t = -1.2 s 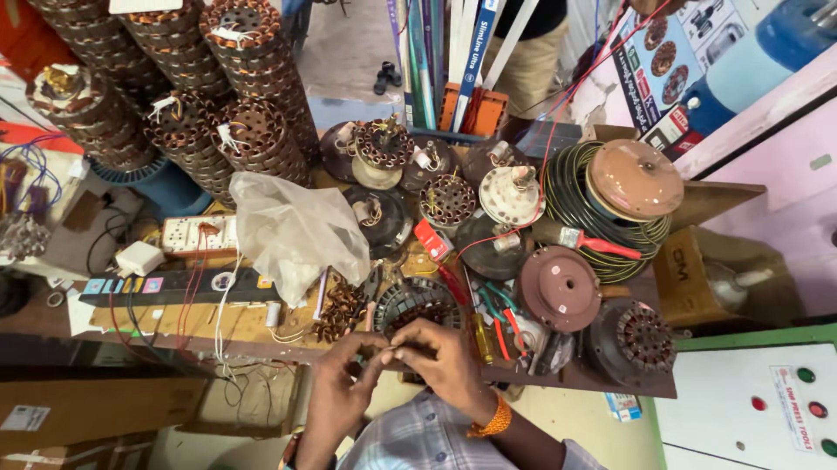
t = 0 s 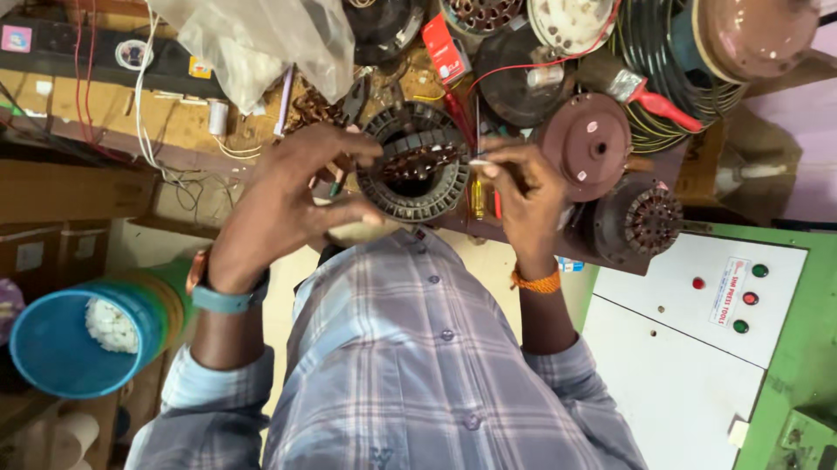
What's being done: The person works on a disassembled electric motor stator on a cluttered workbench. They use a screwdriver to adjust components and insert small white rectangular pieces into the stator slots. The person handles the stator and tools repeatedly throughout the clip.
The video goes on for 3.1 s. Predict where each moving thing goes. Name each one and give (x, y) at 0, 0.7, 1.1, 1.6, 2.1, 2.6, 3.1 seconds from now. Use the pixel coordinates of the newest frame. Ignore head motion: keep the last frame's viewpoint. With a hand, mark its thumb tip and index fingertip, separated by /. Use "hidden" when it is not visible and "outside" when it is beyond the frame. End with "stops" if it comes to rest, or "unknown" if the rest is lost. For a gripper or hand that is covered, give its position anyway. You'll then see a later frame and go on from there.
copper-wound motor stator: (418, 154) (431, 151) (432, 150) (431, 151) (436, 149) (433, 153) (434, 156)
small white rectangular piece: (477, 162) (438, 156) (441, 156) (438, 154) (446, 149) (444, 155) (439, 155)
left hand: (379, 227)/(373, 151) (425, 166)/(429, 130) (426, 165)/(435, 128) (426, 164)/(427, 135) (435, 166)/(431, 127) (434, 164)/(438, 143) (435, 170)/(436, 137)
right hand: (491, 166)/(492, 161) (457, 160)/(447, 151) (454, 160)/(453, 148) (456, 160)/(451, 156) (466, 154)/(459, 149) (457, 158)/(457, 151) (458, 168)/(443, 154)

